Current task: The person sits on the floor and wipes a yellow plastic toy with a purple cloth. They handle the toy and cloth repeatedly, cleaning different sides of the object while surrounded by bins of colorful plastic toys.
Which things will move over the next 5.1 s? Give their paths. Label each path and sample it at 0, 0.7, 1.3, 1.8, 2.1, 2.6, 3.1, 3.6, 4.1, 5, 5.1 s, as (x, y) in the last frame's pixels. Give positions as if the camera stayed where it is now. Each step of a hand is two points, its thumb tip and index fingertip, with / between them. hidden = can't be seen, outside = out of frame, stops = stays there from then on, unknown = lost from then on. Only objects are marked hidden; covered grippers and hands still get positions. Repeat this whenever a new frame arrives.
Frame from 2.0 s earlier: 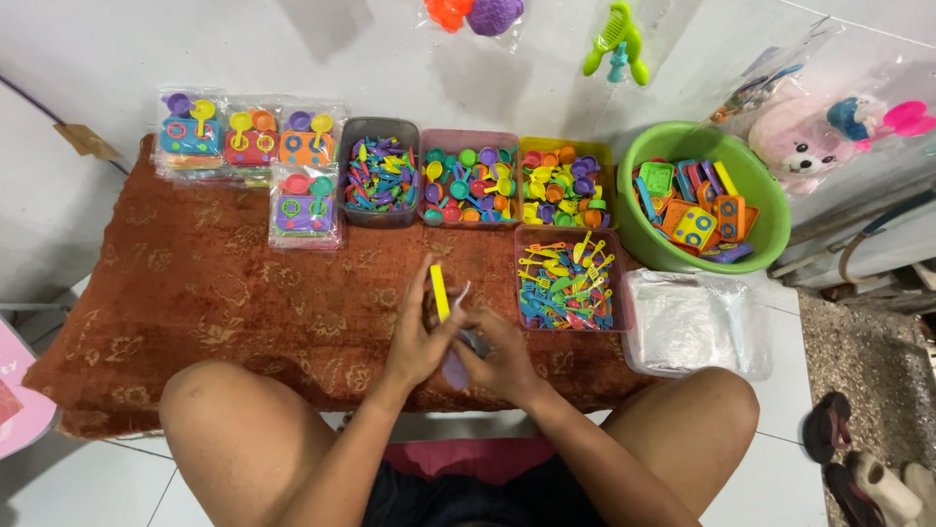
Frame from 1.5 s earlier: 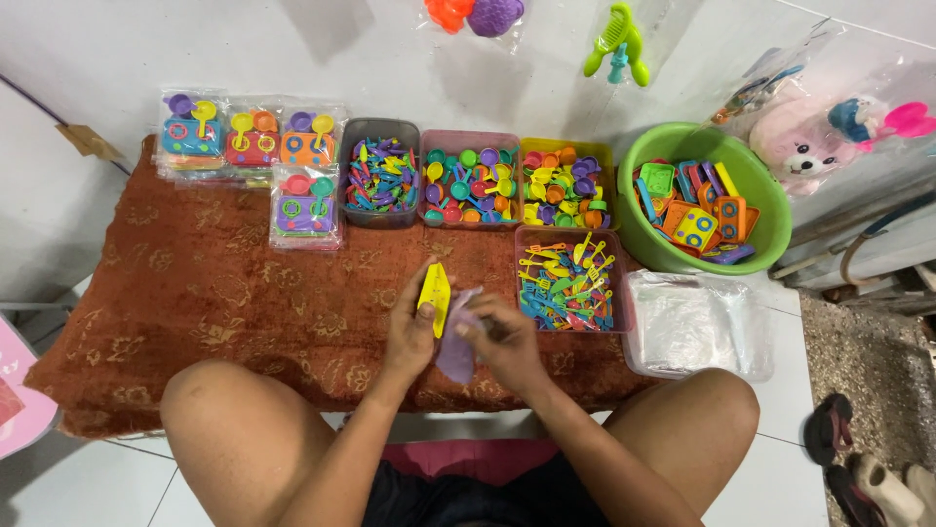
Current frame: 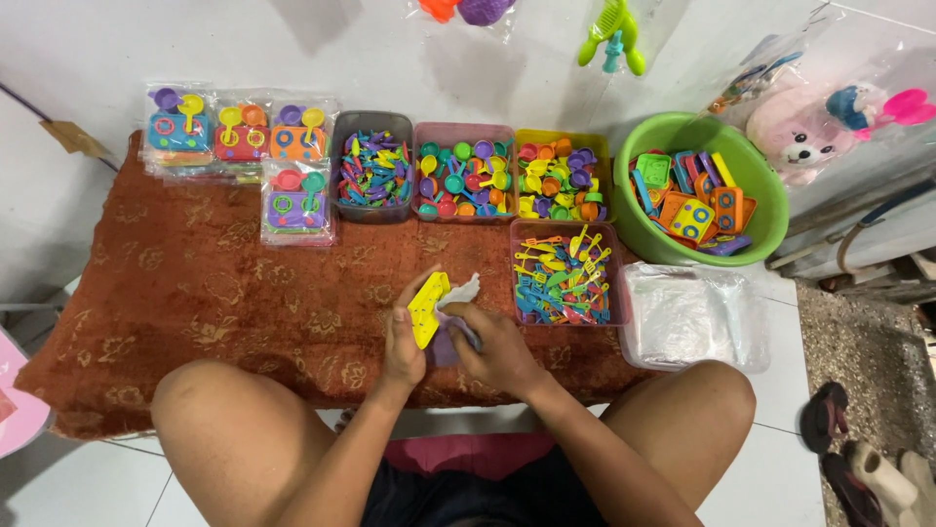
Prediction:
purple and white cloth: (455, 316) (459, 342) (454, 310) (455, 324) (463, 335) (454, 335) (459, 330) (446, 325) (439, 332) (451, 338) (456, 340)
left hand: (395, 306)/(436, 264) (395, 297)/(430, 263) (403, 294)/(448, 271) (419, 296)/(450, 277) (397, 288)/(430, 265) (403, 280)/(447, 276) (405, 289)/(431, 280) (412, 298)/(440, 299) (402, 290)/(430, 315) (412, 286)/(432, 267) (410, 287)/(433, 270)
right hand: (451, 332)/(440, 315) (449, 335)/(441, 320) (442, 345)/(430, 327) (442, 346)/(436, 332) (468, 309)/(467, 296) (452, 330)/(449, 319) (469, 310)/(465, 303) (452, 348)/(434, 331) (438, 351)/(427, 337) (449, 332)/(438, 320) (462, 320)/(454, 310)

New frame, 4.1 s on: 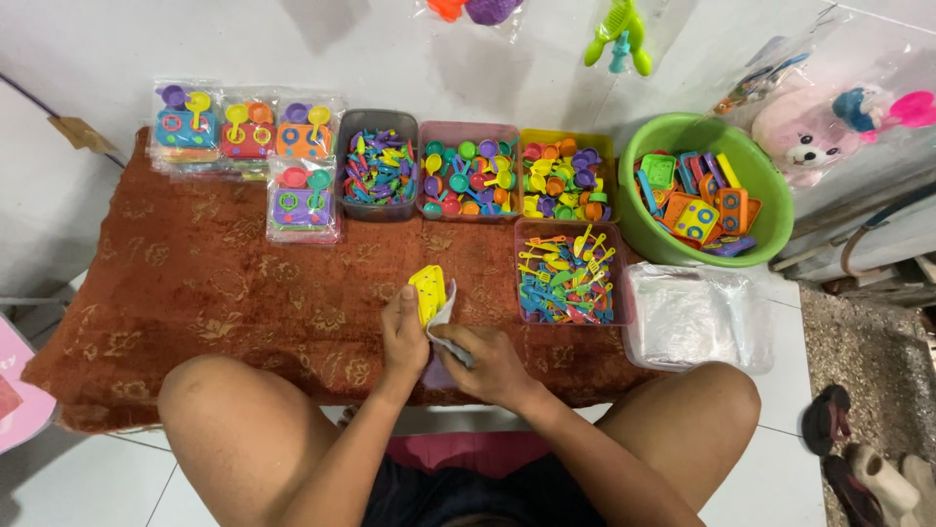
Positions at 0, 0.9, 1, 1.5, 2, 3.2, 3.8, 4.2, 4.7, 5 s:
yellow toy stove: (429, 294) (430, 300) (434, 300) (436, 302) (437, 310) (435, 309) (431, 309) (427, 307) (439, 308) (436, 312)
purple and white cloth: (443, 328) (455, 334) (460, 337) (450, 315) (453, 320) (458, 302) (455, 300) (448, 306) (469, 309) (448, 295)
left hand: (407, 286)/(434, 311) (416, 282)/(436, 263) (415, 283)/(437, 266) (417, 286)/(455, 275) (421, 280)/(463, 269) (419, 283)/(450, 272) (412, 282)/(442, 276) (414, 281)/(447, 276) (416, 279)/(448, 277) (422, 276)/(452, 286)
right hand: (442, 347)/(431, 333) (452, 328)/(442, 316) (465, 316)/(458, 306) (452, 345)/(434, 336) (446, 341)/(435, 334) (457, 325)/(446, 316) (457, 337)/(438, 318) (455, 336)/(433, 321) (473, 314)/(452, 298) (471, 317)/(450, 311)

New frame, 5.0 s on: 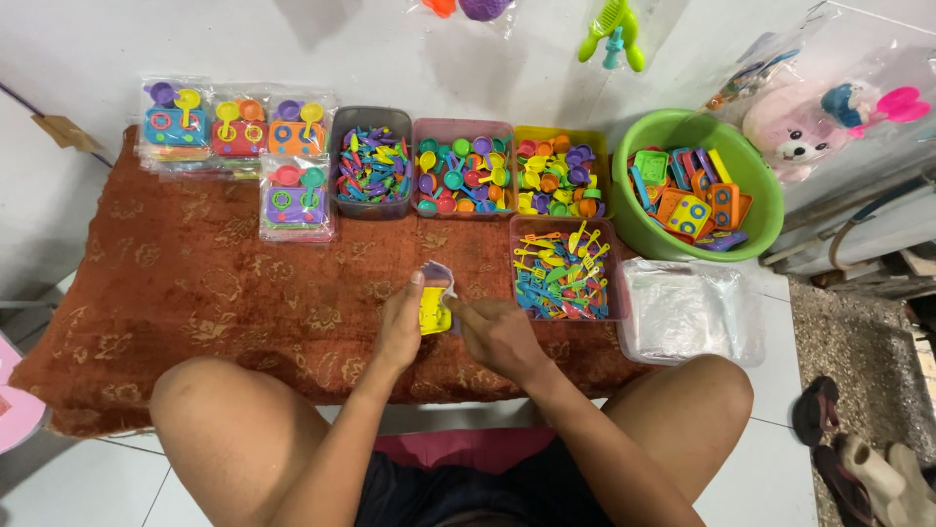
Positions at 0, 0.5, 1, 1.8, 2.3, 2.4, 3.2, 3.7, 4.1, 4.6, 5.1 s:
yellow toy stove: (433, 310) (431, 312) (408, 289) (432, 323) (418, 317) (425, 318) (421, 320) (428, 322) (435, 329) (428, 324) (431, 321)
purple and white cloth: (445, 293) (451, 313) (471, 303) (428, 286) (434, 290) (438, 289) (430, 297) (432, 296) (440, 298) (434, 293) (443, 292)
left hand: (418, 274)/(448, 284) (423, 277)/(449, 289) (399, 266)/(408, 264) (417, 285)/(435, 276) (388, 273)/(433, 265) (389, 267)/(442, 279) (386, 254)/(406, 268) (401, 257)/(424, 266) (396, 289)/(425, 287) (395, 267)/(427, 264) (408, 262)/(443, 270)
right hand: (467, 315)/(446, 309) (454, 342)/(441, 338) (488, 289)/(482, 290) (442, 330)/(424, 316) (451, 323)/(442, 291) (446, 325)/(438, 293) (449, 331)/(421, 313) (446, 329)/(422, 313) (455, 322)/(430, 317) (449, 330)/(420, 317) (457, 319)/(431, 308)

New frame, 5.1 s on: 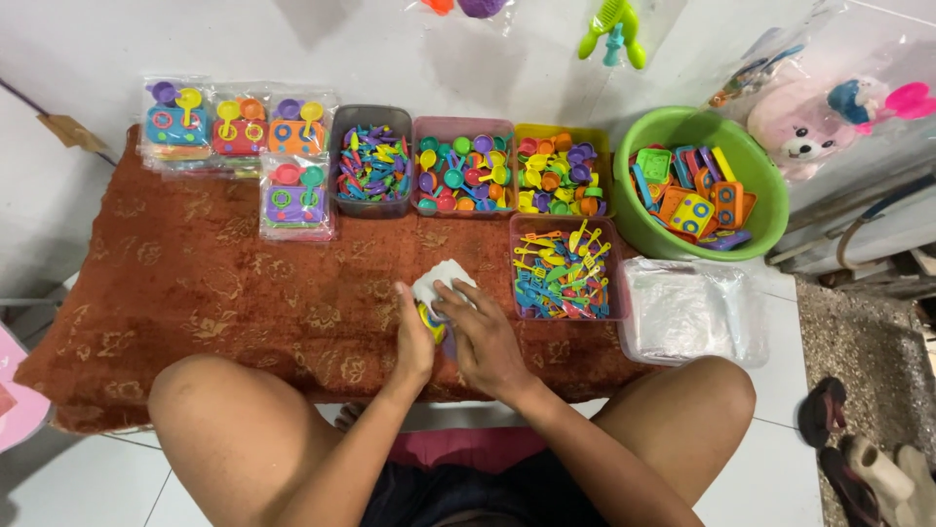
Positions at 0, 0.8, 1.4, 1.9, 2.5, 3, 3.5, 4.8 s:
yellow toy stove: (431, 321) (416, 303) (436, 320) (437, 314) (443, 312) (409, 297) hidden (414, 303)
purple and white cloth: (443, 291) (443, 318) (449, 304) (450, 307) (457, 321) (439, 297) (424, 296) (442, 298)
left hand: (407, 261)/(443, 269) (361, 285)/(418, 266) (416, 289)/(450, 275) (412, 299)/(456, 294) (433, 287)/(467, 292) (357, 285)/(398, 267) (386, 274)/(413, 268) (366, 282)/(415, 278)
right hand: (457, 318)/(431, 307) (465, 322)/(441, 305) (461, 312)/(434, 287) (469, 310)/(439, 286) (468, 308)/(446, 276) (450, 334)/(429, 301) (445, 333)/(414, 307) (462, 319)/(435, 287)

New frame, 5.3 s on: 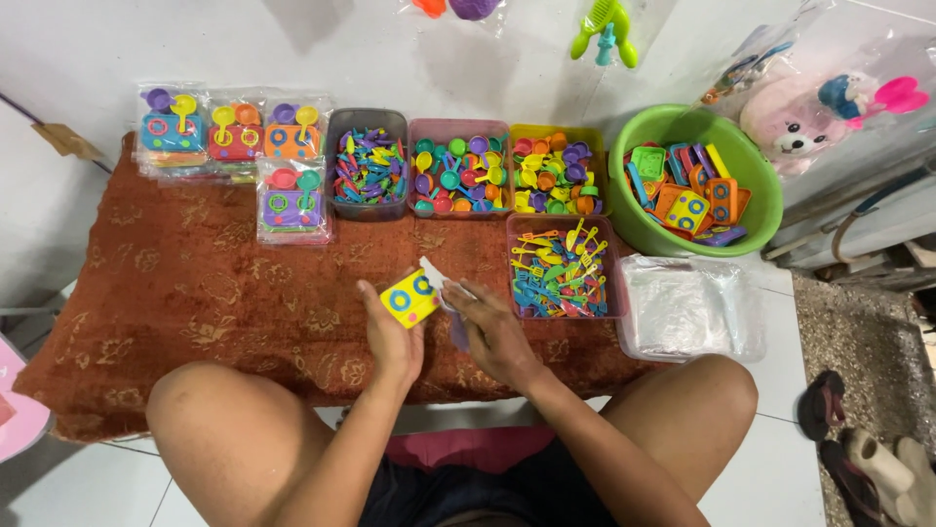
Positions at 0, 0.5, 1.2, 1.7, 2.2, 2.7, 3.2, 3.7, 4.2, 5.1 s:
yellow toy stove: (411, 297) (439, 303) (425, 305) stops
purple and white cloth: (448, 299) (507, 290) (462, 312) (492, 355) (465, 319) (465, 308) (459, 322) (463, 358) (470, 366) (479, 365)
small purple toy pan: hidden hidden hidden hidden (473, 263) (460, 298) hidden hidden hidden hidden
left hand: (363, 273)/(402, 277) (421, 282)/(434, 281) (427, 293)/(431, 281) (460, 321)/(462, 312) (464, 304)/(470, 299) (451, 294)/(459, 286) (454, 305)/(450, 302) (453, 342)/(446, 344) (463, 341)/(461, 339) (469, 351)/(474, 337)
right hand: (465, 315)/(438, 291) (523, 278)/(509, 265) (547, 229)/(541, 220) (559, 197)/(558, 191) (477, 273)/(481, 269) (492, 281)/(484, 308) (467, 334)/(464, 315) (472, 359)/(465, 339) (480, 358)/(471, 358) (474, 379)/(484, 343)

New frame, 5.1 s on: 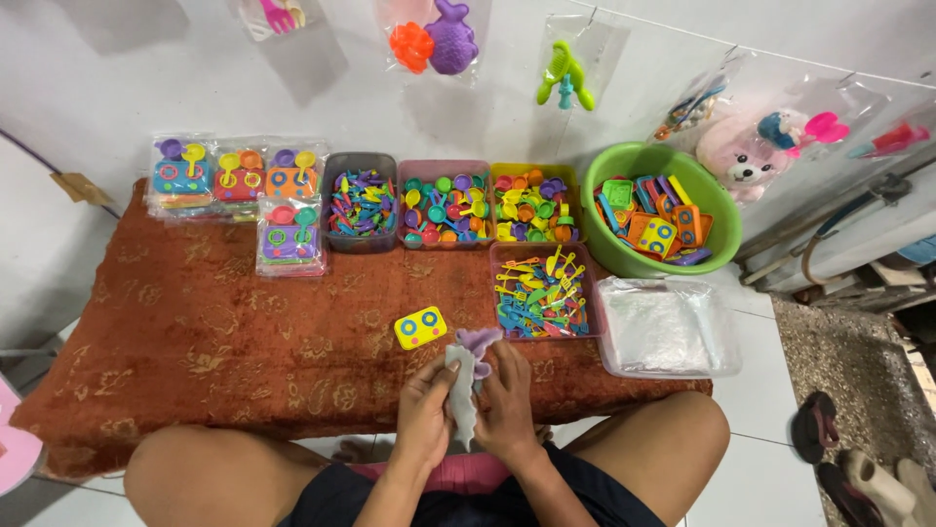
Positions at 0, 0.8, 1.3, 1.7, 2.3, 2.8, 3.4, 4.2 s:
left hand: (457, 366)/(462, 353) (464, 370)/(468, 360) (445, 367)/(442, 346) (448, 361)/(453, 366) (439, 353)/(451, 351) (457, 371)/(450, 350) (456, 372)/(446, 353) (435, 359)/(434, 351)
right hand: (462, 390)/(470, 356) (476, 386)/(469, 369) (475, 378)/(470, 373) (475, 378)/(467, 374) (472, 382)/(464, 369) (479, 379)/(482, 363) (504, 382)/(501, 370) (489, 370)/(485, 375)

